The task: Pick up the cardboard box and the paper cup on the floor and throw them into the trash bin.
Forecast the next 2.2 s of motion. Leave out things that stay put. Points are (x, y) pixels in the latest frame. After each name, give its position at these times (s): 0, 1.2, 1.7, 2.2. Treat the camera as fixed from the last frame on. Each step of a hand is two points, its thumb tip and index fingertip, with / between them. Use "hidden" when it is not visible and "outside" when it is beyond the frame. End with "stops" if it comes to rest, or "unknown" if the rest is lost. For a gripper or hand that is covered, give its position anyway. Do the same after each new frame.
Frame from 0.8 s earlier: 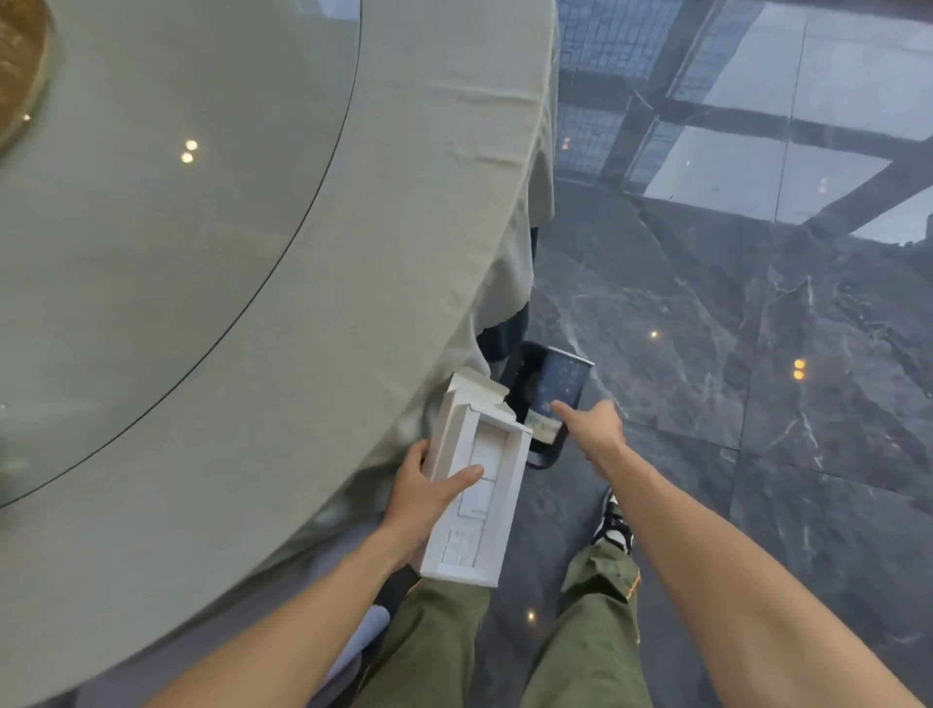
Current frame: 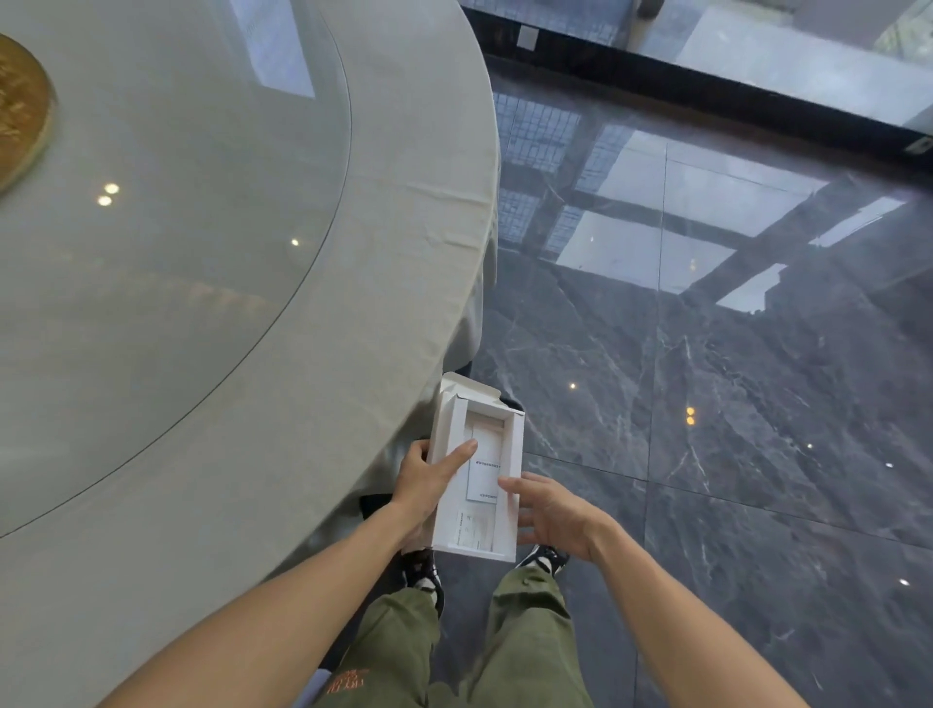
white cardboard inner tray: (481, 479) (498, 434) hidden hidden
white printed cardboard box: (445, 445) (462, 483) (493, 434) (481, 436)
left hand: (473, 442)/(442, 446) (446, 465)/(442, 475) (450, 486)/(449, 494) (468, 456)/(457, 455)
right hand: (494, 485)/(488, 486) (482, 479)/(472, 494) (495, 451)/(508, 450) (478, 428)/(491, 441)

